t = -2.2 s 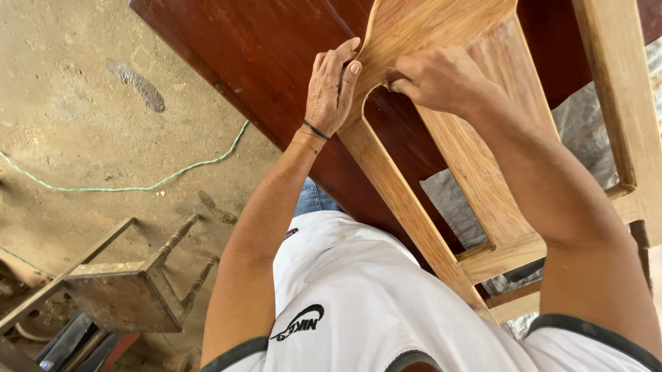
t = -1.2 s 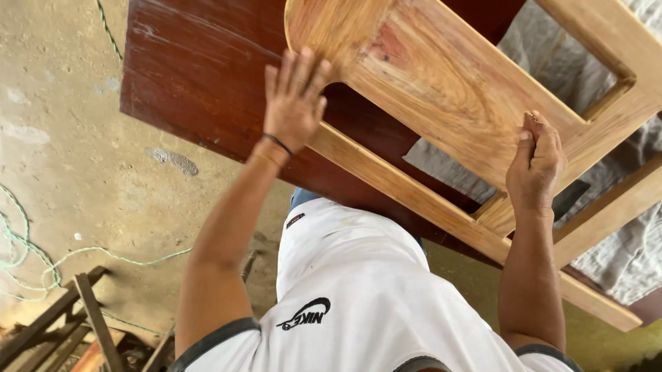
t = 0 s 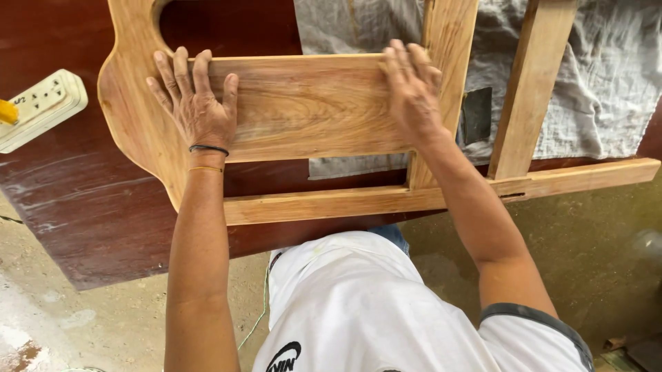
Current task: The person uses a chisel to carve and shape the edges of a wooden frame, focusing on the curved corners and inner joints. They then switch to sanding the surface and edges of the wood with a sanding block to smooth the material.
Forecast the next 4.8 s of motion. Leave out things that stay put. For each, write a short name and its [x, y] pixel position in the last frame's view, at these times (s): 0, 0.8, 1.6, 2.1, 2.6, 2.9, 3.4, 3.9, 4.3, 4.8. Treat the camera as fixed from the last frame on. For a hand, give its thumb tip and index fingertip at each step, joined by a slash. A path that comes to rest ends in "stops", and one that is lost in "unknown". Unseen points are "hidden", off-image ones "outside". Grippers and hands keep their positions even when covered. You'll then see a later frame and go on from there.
metal chisel with dark handle: hidden [470, 119] [469, 109] [511, 104] [458, 90] [399, 110] [384, 78] [380, 76] [384, 73] [390, 73]
folded reddish-brown sandpaper: [389, 62] [486, 103] stops
left hand: [233, 72]/[210, 50] [438, 81]/[436, 46] [429, 51]/[413, 61] [426, 39]/[415, 50] [438, 69]/[436, 79] [411, 83]/[413, 90] [396, 74]/[394, 71] [384, 80]/[388, 69] [388, 75]/[393, 66] [392, 74]/[396, 67]
right hand: [396, 77]/[383, 49] [471, 132]/[474, 111] [471, 127]/[476, 108] [514, 121]/[512, 110] [469, 116]/[465, 99] [403, 116]/[398, 115] [403, 71]/[394, 77] [404, 62]/[399, 74] [407, 60]/[401, 73] [410, 60]/[405, 73]

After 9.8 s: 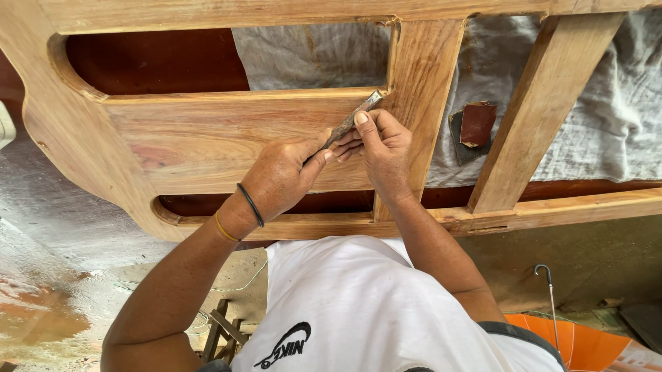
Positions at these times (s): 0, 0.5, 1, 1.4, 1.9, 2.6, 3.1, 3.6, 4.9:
metal chisel with dark handle: [330, 141] [337, 142] [243, 126] [229, 130] [225, 126] stops
folded reddish-brown sandpaper: [477, 124] [477, 124] [477, 124] [473, 124] [417, 131] [364, 100] [366, 99] [381, 123] [346, 99]
left hand: [327, 153]/[334, 141] [336, 153]/[344, 138] [249, 125]/[253, 145] [232, 128]/[245, 143] [226, 130]/[242, 146] [226, 131]/[240, 145] [227, 129]/[241, 143] stops
right hand: [359, 113]/[353, 126] [366, 113]/[360, 125] [465, 151]/[485, 126] [464, 139]/[468, 129] [415, 113]/[421, 117] [367, 113]/[370, 85] [370, 104]/[368, 87] [381, 126]/[379, 98] [358, 111]/[353, 89]

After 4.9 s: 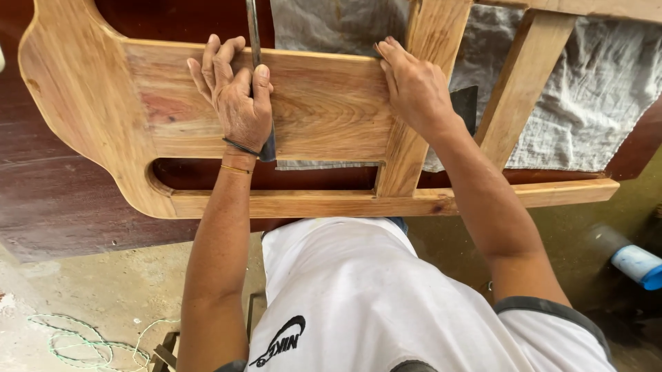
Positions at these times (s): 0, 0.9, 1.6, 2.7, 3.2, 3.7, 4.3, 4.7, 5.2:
metal chisel with dark handle: [259, 70] [258, 70] [257, 68] [214, 80] [108, 92] [99, 94] [90, 96] [81, 98] [83, 107]
folded reddish-brown sandpaper: [382, 49] [392, 60] [379, 47] [355, 70] [350, 57] [249, 55] [148, 46] [135, 55] [135, 65]
left hand: [261, 69]/[268, 94] [261, 69]/[268, 93] [262, 68]/[270, 93] [213, 73]/[224, 83] [101, 88]/[139, 111] [92, 92]/[131, 111] [83, 97]/[125, 116] [80, 101]/[118, 118] [76, 103]/[115, 122]
right hand: [387, 65]/[381, 48] [395, 65]/[392, 60] [387, 63]/[379, 48] [380, 83]/[355, 49] [351, 70]/[351, 54] [282, 71]/[254, 38] [164, 53]/[167, 46] [176, 65]/[135, 40] [160, 69]/[114, 38]

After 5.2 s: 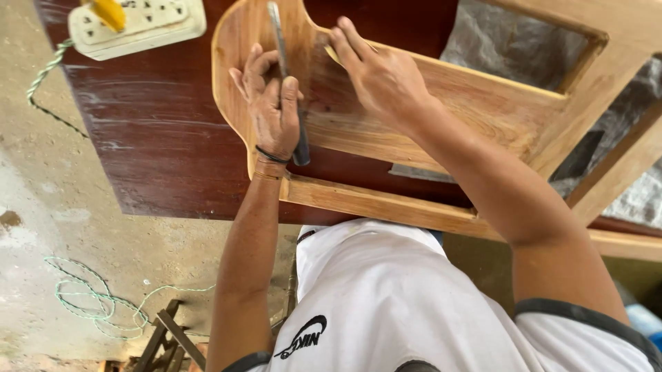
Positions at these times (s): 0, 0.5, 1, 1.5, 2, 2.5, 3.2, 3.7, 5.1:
metal chisel with dark handle: [288, 81] [284, 75] [284, 72] [287, 73] [293, 76] [292, 76] [304, 74] stops
folded reddish-brown sandpaper: [334, 50] [315, 24] [310, 24] [316, 33] [498, 83] [369, 46] [557, 77] [554, 99] [516, 91]
left hand: [290, 77]/[302, 99] [288, 77]/[300, 100] [288, 77]/[298, 99] [289, 77]/[300, 96] [296, 76]/[307, 96] [297, 72]/[305, 89] [310, 68]/[315, 88] [310, 68]/[312, 89] [304, 72]/[300, 71]
right hand: [357, 57]/[332, 21] [343, 44]/[320, 6] [334, 40]/[320, 6] [341, 49]/[322, 10] [497, 94]/[500, 65] [393, 65]/[381, 27] [560, 96]/[563, 73] [562, 115]/[572, 84] [510, 100]/[531, 72]

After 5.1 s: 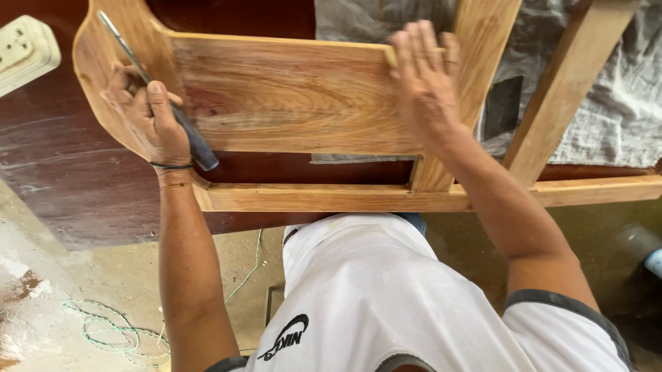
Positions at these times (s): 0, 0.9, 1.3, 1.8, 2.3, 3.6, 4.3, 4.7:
metal chisel with dark handle: [155, 89] [129, 95] [131, 95] [142, 94] [148, 94] [88, 89] [50, 63] [55, 60]
left hand: [152, 84]/[161, 83] [130, 98]/[161, 115] [129, 97]/[163, 114] [138, 94]/[171, 110] [146, 92]/[177, 108] [79, 85]/[123, 107] [37, 57]/[86, 82] [45, 57]/[92, 82]
right hand: [396, 68]/[399, 34] [230, 60]/[183, 32] [196, 53]/[169, 26] [358, 66]/[347, 46] [266, 62]/[246, 35] [210, 63]/[163, 28] [133, 31]/outside [155, 40]/[124, 6]

